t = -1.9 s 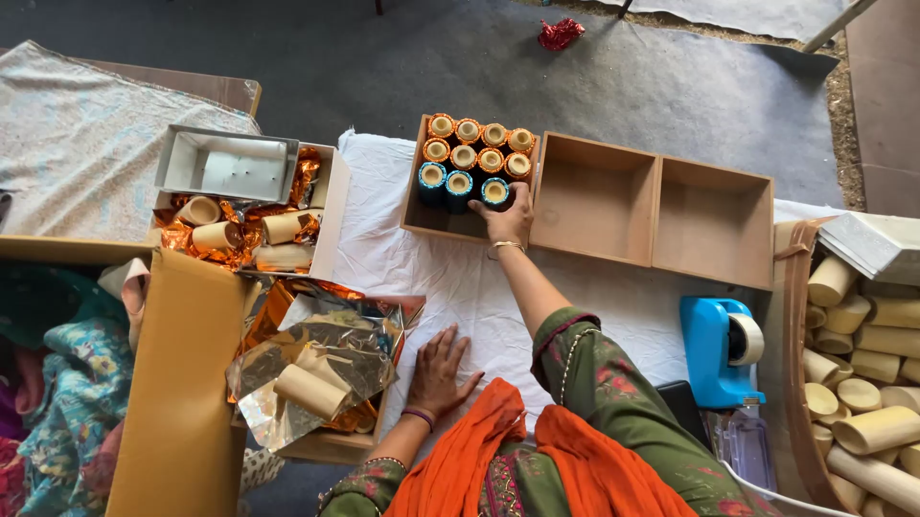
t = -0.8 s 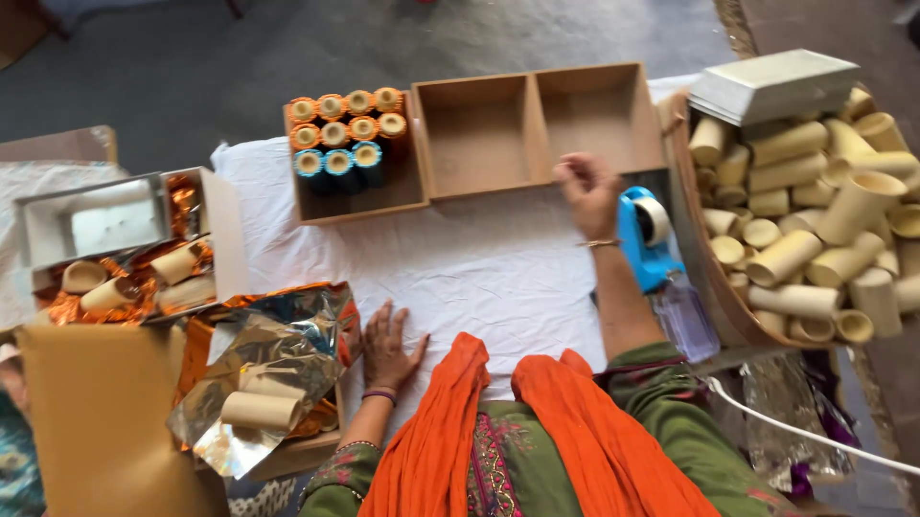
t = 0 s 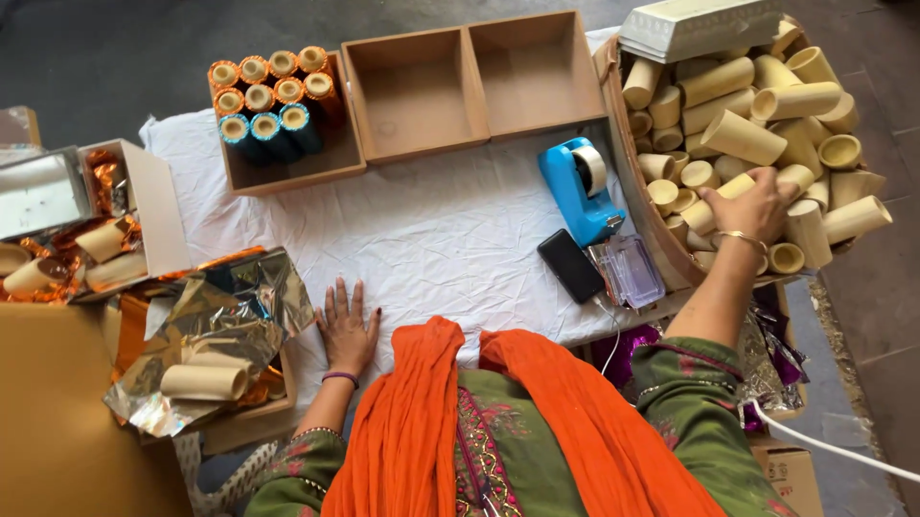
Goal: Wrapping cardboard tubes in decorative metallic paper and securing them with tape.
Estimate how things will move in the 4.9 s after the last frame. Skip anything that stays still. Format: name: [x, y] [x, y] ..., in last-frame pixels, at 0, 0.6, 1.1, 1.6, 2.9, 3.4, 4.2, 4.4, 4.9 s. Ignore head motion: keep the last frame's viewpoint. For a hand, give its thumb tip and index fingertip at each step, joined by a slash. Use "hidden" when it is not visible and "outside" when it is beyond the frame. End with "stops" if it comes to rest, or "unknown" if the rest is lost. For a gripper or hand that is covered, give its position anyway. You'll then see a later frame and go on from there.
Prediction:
plain cardboard tube: [722, 201] [456, 236] [435, 276] [423, 282] [362, 288] [370, 287] [340, 264] [329, 270] [335, 328]
small white cloth: hidden hidden hidden hidden [406, 288] [317, 263] [311, 230] [335, 291] [304, 285]
left hand: [378, 311]/[358, 281] [398, 297]/[380, 273] [387, 315]/[377, 295] [171, 355]/[162, 342] [389, 328]/[387, 297] [335, 275]/[334, 252] [315, 219]/[345, 190] [341, 259]/[354, 224] [341, 327]/[351, 267]
right hand: [698, 194]/[751, 176] [460, 257]/[475, 237] [450, 304]/[447, 270] [436, 300]/[431, 262] [414, 261]/[406, 265] [405, 271]/[401, 265] [378, 275]/[363, 245] [373, 277]/[350, 268] [369, 359]/[341, 330]

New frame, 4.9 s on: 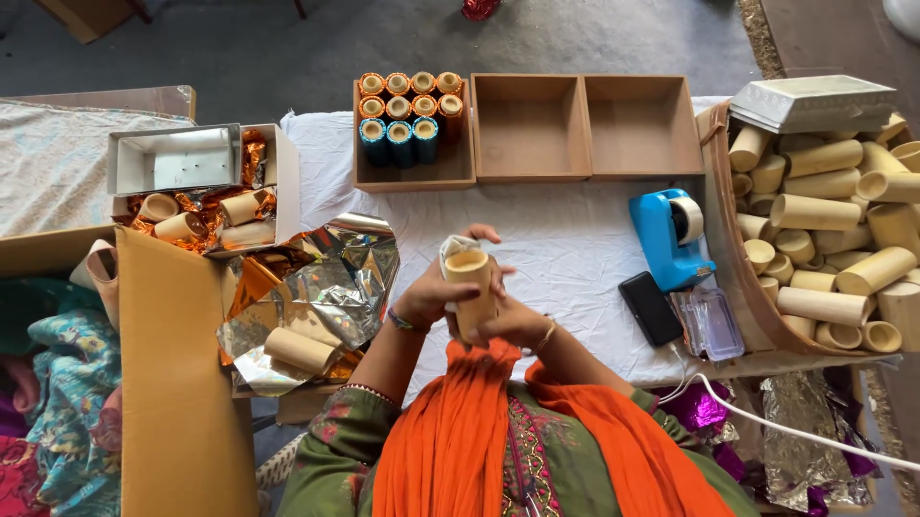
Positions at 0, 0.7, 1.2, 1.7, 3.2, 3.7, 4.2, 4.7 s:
plain cardboard tube: [471, 293] [465, 261] [464, 258] [459, 238] [480, 261] [456, 261] [491, 258] [492, 261]
small white cloth: [454, 248] [433, 240] [432, 242] [438, 246] [472, 250] [451, 240] [478, 254] [464, 254]
left hand: [481, 291]/[496, 239] [478, 247]/[459, 221] [480, 253]/[470, 230] [477, 260]/[466, 229] [479, 277]/[467, 238] [416, 243]/[454, 249] [511, 276]/[483, 238] [451, 245]/[475, 256]
right hand: [478, 337]/[449, 309] [450, 301]/[455, 274] [452, 305]/[457, 293] [478, 272]/[479, 261] [497, 241]/[499, 251] [465, 288]/[475, 284] [501, 247]/[504, 253] [492, 286]/[501, 265]

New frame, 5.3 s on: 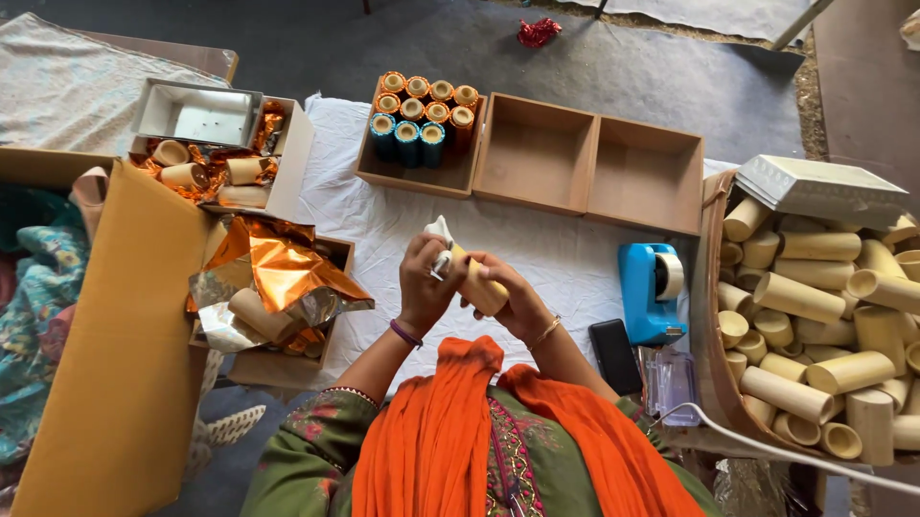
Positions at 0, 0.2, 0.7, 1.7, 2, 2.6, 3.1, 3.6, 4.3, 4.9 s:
plain cardboard tube: [476, 283] [473, 275] [498, 269] [484, 276] [474, 261] [471, 250] [467, 258] [450, 273] [454, 270] [437, 303]
small white cloth: [438, 244] [428, 252] [464, 272] [478, 262] [438, 236] [467, 260] [467, 230] [447, 280] [446, 278] [433, 267]
left hand: [464, 257]/[446, 257] [446, 237]/[452, 248] [466, 282]/[472, 258] [484, 298]/[485, 262] [457, 251]/[474, 251] [470, 272]/[453, 227] [456, 267]/[456, 235] [467, 279]/[456, 262] [468, 292]/[472, 271] [455, 282]/[450, 227]
right hand: [483, 266]/[460, 259] [467, 291]/[477, 258] [517, 249]/[509, 262] [488, 254]/[489, 257] [499, 243]/[491, 243] [455, 312]/[475, 229] [453, 296]/[485, 219] [458, 323]/[452, 250] [454, 316]/[461, 236] [448, 333]/[442, 260]

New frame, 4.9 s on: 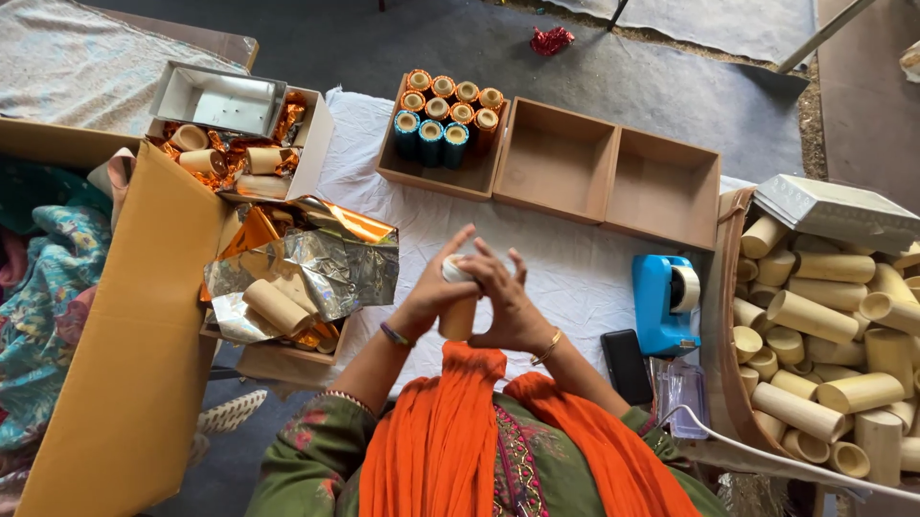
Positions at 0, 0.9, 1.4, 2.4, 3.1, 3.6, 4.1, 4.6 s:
plain cardboard tube: [459, 306] [484, 257] [491, 276] [477, 274] [463, 256] [455, 272] stops
small white cloth: [456, 269] [468, 281] [453, 283] [457, 287] [449, 288] [443, 240] [414, 240] [417, 252]
left hand: [478, 285]/[473, 229] [491, 295]/[493, 264] [470, 271]/[466, 253] [476, 276]/[466, 256] [463, 279]/[444, 233] [450, 244]/[447, 217] [428, 233]/[434, 253] [431, 246]/[438, 263]
right hand: [467, 336]/[467, 263] [482, 308]/[499, 226] [504, 276]/[501, 264] [499, 255]/[491, 269] [466, 259]/[470, 240] [460, 274]/[465, 246] [436, 289]/[447, 256] [445, 279]/[458, 264]

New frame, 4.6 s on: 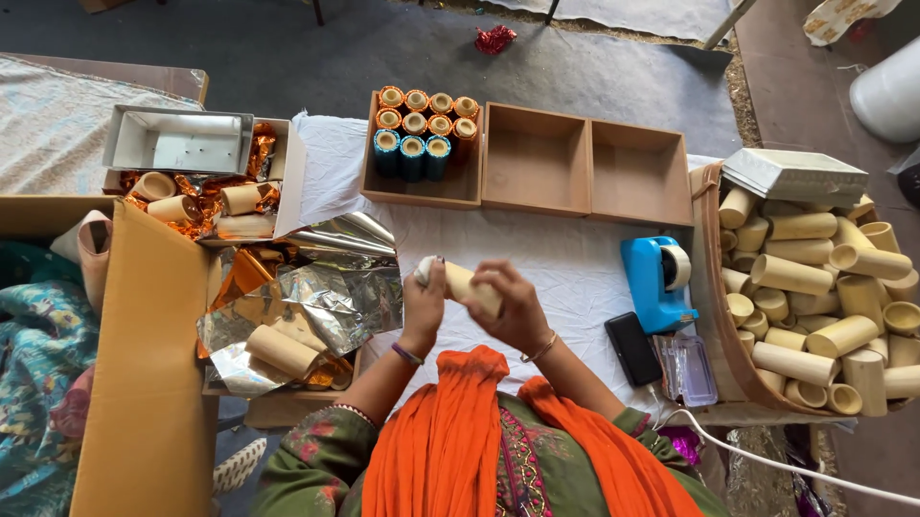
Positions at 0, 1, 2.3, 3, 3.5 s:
plain cardboard tube: [469, 287] [477, 249] [447, 283] [456, 275] [462, 258]
small white cloth: [425, 270] [468, 260] [411, 248] [437, 262] [473, 270]
left hand: [439, 262]/[448, 278] [482, 267]/[471, 229] [412, 264]/[426, 254] [420, 256]/[423, 232] [456, 267]/[456, 247]
right hand: [469, 296]/[481, 279] [499, 259]/[483, 241] [449, 317]/[459, 275] [468, 304]/[466, 273] [485, 286]/[471, 292]

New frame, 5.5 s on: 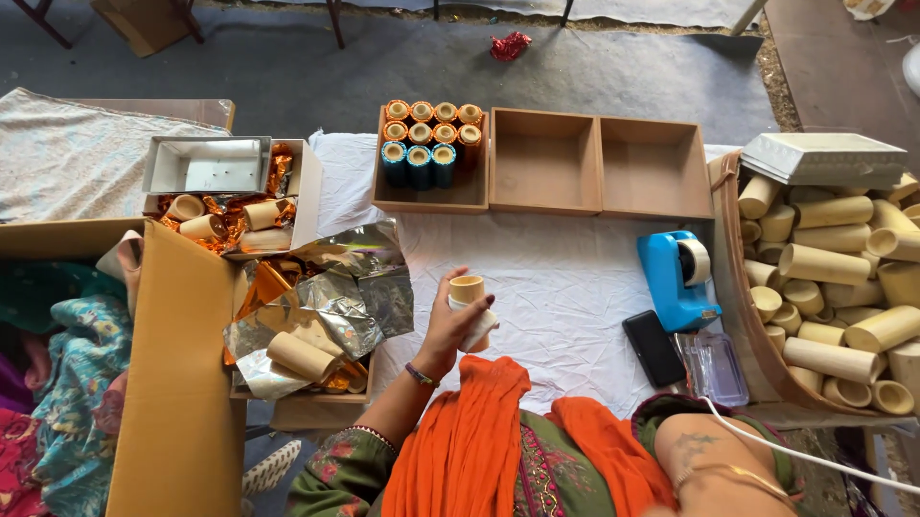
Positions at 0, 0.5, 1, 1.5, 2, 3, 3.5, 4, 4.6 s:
plain cardboard tube: [469, 304] [486, 316] [506, 295] [504, 302] [496, 305] [483, 312] [477, 316] [489, 305] hidden
small white cloth: [477, 323] [482, 343] [493, 324] [487, 337] [490, 303] [460, 315] [446, 321] [471, 328] hidden
left hand: [489, 300]/[470, 269] [504, 327]/[482, 269] [507, 329]/[490, 253] [517, 332]/[521, 287] [512, 327]/[509, 253] [510, 314]/[507, 304] [453, 291]/[468, 309] [472, 305]/[472, 298] [531, 341]/[492, 276]
right hand: outside/[641, 486] [500, 317]/[503, 313] [524, 283]/[525, 285] [527, 291]/[527, 293] [500, 310]/[504, 314] [512, 294]/[496, 310] [492, 340]/[504, 331] [506, 292]/[498, 305] [506, 290]/[507, 302]

